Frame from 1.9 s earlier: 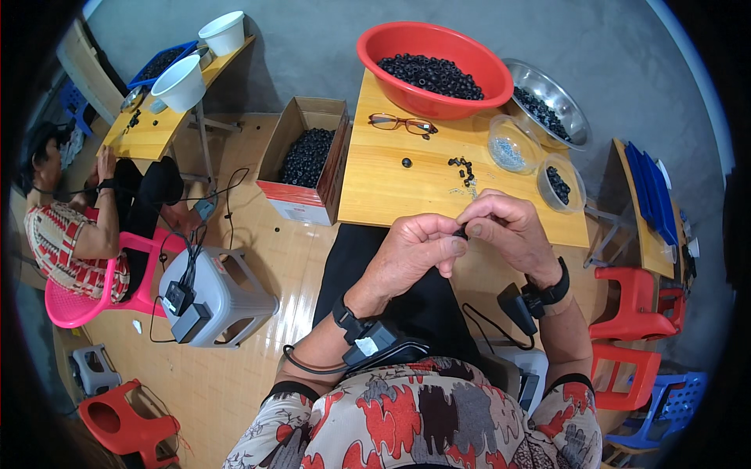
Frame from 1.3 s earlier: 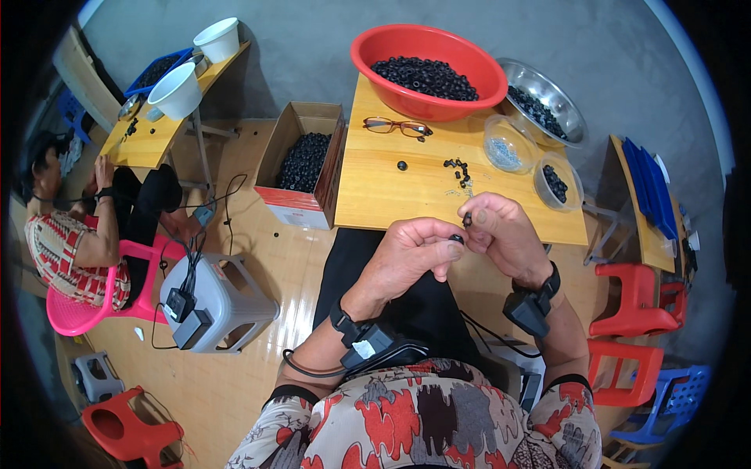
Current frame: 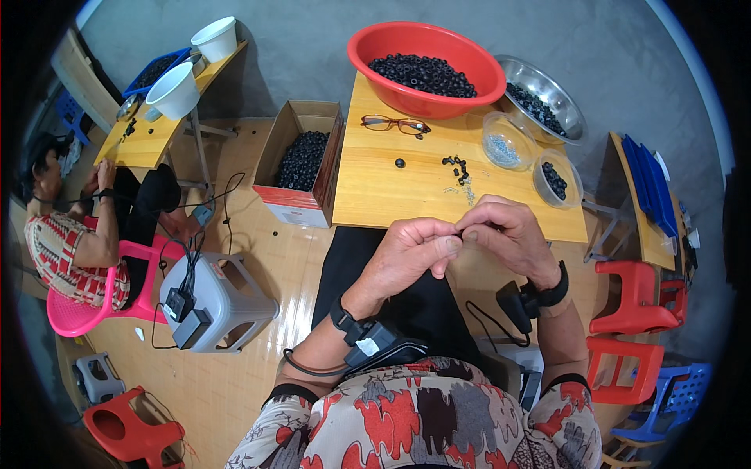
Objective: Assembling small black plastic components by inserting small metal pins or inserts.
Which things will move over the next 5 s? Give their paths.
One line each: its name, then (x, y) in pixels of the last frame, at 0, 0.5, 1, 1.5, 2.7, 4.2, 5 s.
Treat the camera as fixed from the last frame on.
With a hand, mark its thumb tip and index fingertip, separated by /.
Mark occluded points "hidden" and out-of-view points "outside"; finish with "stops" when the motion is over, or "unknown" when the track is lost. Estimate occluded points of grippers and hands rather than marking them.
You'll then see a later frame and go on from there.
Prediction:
round black plastic shell: (459, 236) (457, 229) (455, 223) (453, 235) (463, 246) (544, 166) hidden
small black plastic insert: hidden hidden (455, 220) (456, 236) hidden hidden hidden
left hand: (456, 243)/(462, 244) (454, 235)/(463, 238) (451, 229)/(460, 227) (446, 228)/(457, 235) (456, 240)/(464, 254) (430, 223)/(440, 230) (412, 206)/(424, 207)
right hand: (467, 235)/(463, 227) (462, 232)/(458, 224) (444, 253)/(474, 227) (446, 245)/(471, 230) (458, 256)/(474, 242) (536, 170)/(541, 163) (413, 183)/(409, 176)

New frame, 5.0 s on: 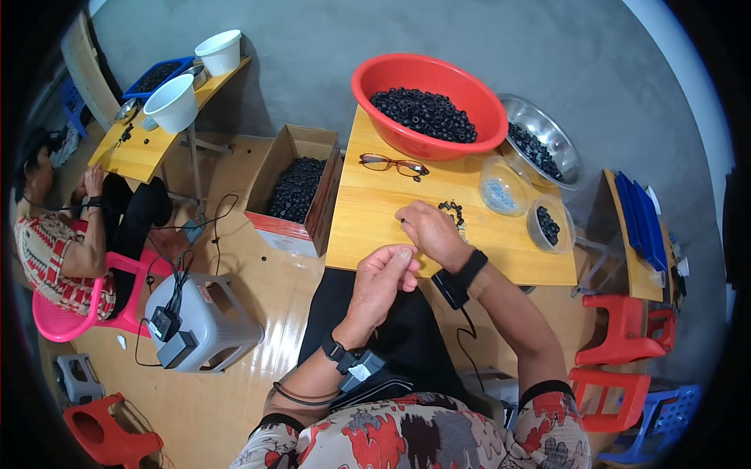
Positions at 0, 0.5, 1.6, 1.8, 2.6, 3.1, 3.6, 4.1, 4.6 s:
round black plastic shell: (402, 220) (443, 283) (423, 311) (422, 312) (426, 296) (419, 291) (426, 278) (438, 268) (431, 267)
tiny metal spring: hidden hidden hidden hidden hidden (461, 248) (462, 264) stops
left hand: (407, 253)/(418, 253) (435, 287)/(438, 271) (416, 311)/(418, 298) (414, 313)/(417, 300) (420, 299)/(424, 290) (411, 294)/(416, 286) (418, 281)/(423, 273) (431, 277)/(435, 261) (426, 278)/(430, 262)
right hand: (408, 225)/(404, 218) (445, 284)/(451, 280) (462, 286)/(463, 283) (471, 265)/(474, 261) (485, 246)/(486, 238) (465, 253)/(468, 249) (464, 267)/(468, 266) (469, 266)/(468, 256) (465, 265)/(464, 257)

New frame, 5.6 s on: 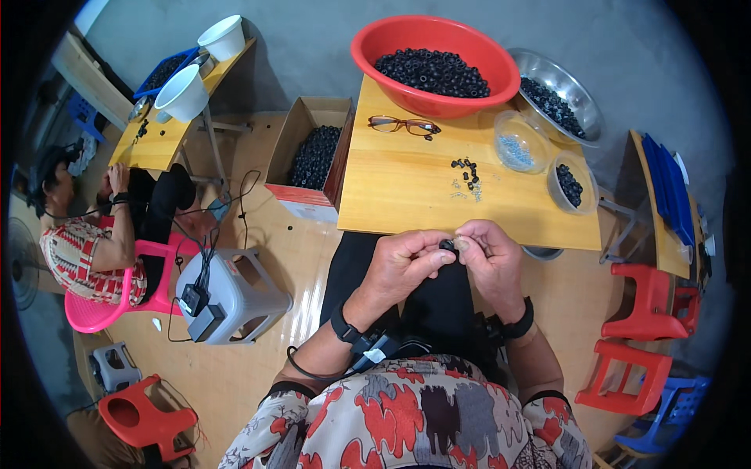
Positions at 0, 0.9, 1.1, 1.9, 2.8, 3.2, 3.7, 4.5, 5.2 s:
round black plastic shell: (446, 245) (441, 237) (440, 236) (439, 232) (429, 234) (430, 230) (426, 225) (430, 228) (434, 231)
tiny metal spring: (454, 242) (461, 226) (459, 230) (445, 234) hidden hidden hidden hidden hidden
small black plastic insert: hidden hidden hidden hidden hidden (469, 177) (466, 175) (448, 212) (442, 225)
left hand: (446, 253)/(450, 240) (437, 246)/(447, 233) (436, 243)/(443, 236) (435, 239)/(441, 234) (426, 238)/(432, 231) (425, 234)/(430, 229) (422, 230)/(427, 224) (428, 232)/(433, 223) (430, 235)/(437, 225)
right hand: (458, 242)/(460, 235) (471, 227)/(467, 223) (464, 231)/(462, 225) (452, 238)/(451, 228) (454, 235)/(451, 225) (476, 181)/(476, 178) (469, 179)/(466, 175) (456, 217)/(450, 202) (452, 230)/(447, 219)

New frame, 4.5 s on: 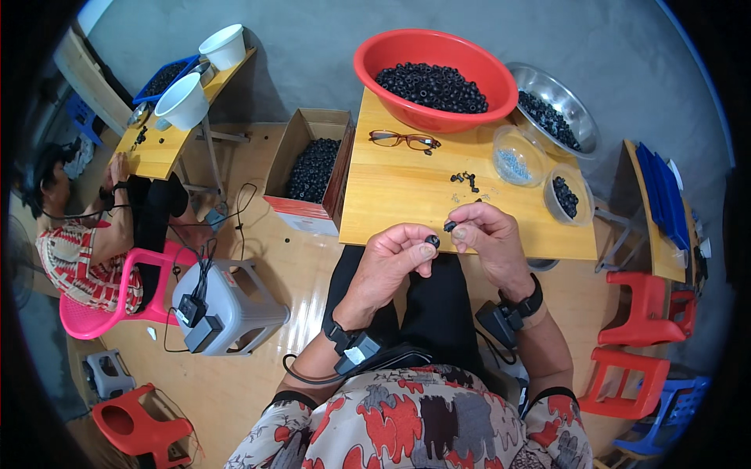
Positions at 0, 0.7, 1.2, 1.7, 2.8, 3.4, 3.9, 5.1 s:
round black plastic shell: (432, 242) (436, 244) (438, 249) hidden hidden (444, 250) (447, 250) (447, 256)
small black plastic insert: (449, 225) (444, 239) hidden hidden (446, 241) (448, 242) (449, 243) (450, 254)
right hand: (457, 231)/(451, 216) (454, 243)/(449, 232) (455, 248)/(447, 240) (455, 249)/(447, 240) (458, 245)/(451, 234) (453, 251)/(449, 242) (445, 266)/(455, 231) (439, 267)/(460, 249)

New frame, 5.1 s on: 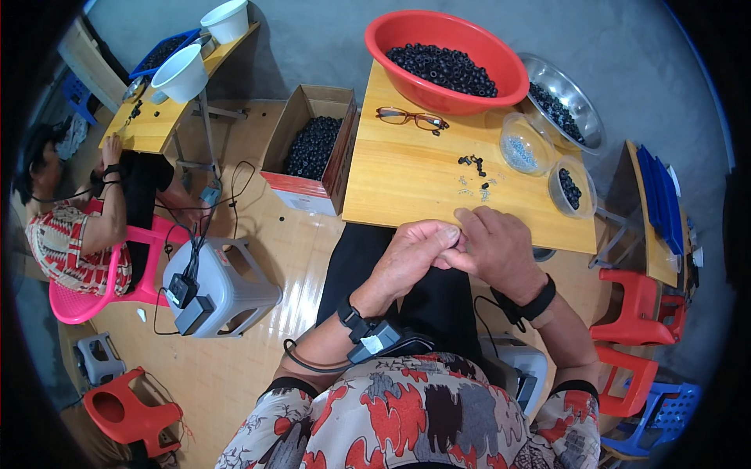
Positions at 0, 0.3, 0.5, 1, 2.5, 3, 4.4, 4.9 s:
small black plastic insert: (460, 236) (460, 239) (463, 237) (457, 238) (466, 231) (462, 238) (482, 230) (472, 229)
right hand: (448, 249)/(470, 232) (452, 249)/(474, 234) (454, 247)/(477, 234) (449, 245)/(471, 235) (456, 242)/(480, 229) (453, 247)/(474, 232) (488, 228)/(474, 227) (481, 233)/(475, 222)

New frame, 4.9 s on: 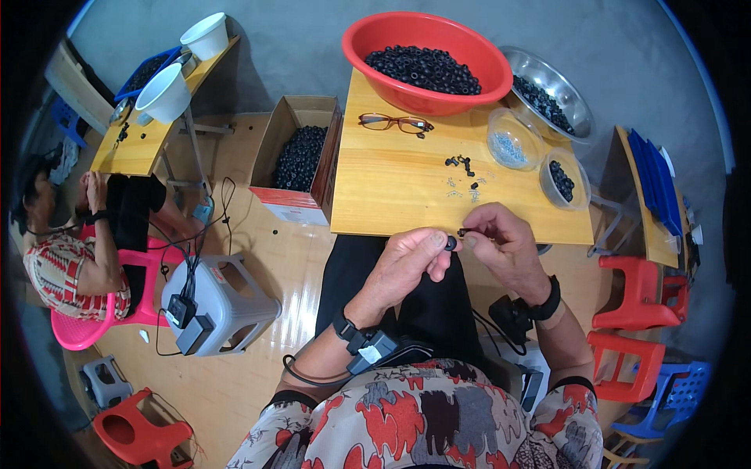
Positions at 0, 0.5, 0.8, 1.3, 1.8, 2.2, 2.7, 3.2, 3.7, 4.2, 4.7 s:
small black plastic insert: (462, 232) (456, 242) (454, 241) (448, 235) (447, 233) (448, 232) (449, 231) (450, 231) (456, 242) hidden hidden
left hand: (439, 231)/(457, 248) (445, 240)/(457, 258) (444, 239)/(456, 254) (434, 234)/(446, 239) (439, 244)/(446, 233) (439, 244)/(449, 235) (442, 239)/(453, 237) (441, 229)/(455, 238) (442, 233)/(459, 246) (449, 242)/(463, 258) (451, 244)/(463, 253)
right hand: (471, 236)/(465, 225) (467, 239)/(461, 233) (464, 240)/(456, 233) (457, 234)/(451, 228) (457, 233)/(453, 225) (454, 236)/(451, 228) (457, 238)/(453, 230) (445, 260)/(471, 231) (451, 252)/(471, 235) (455, 257)/(472, 239) (457, 258)/(474, 239)

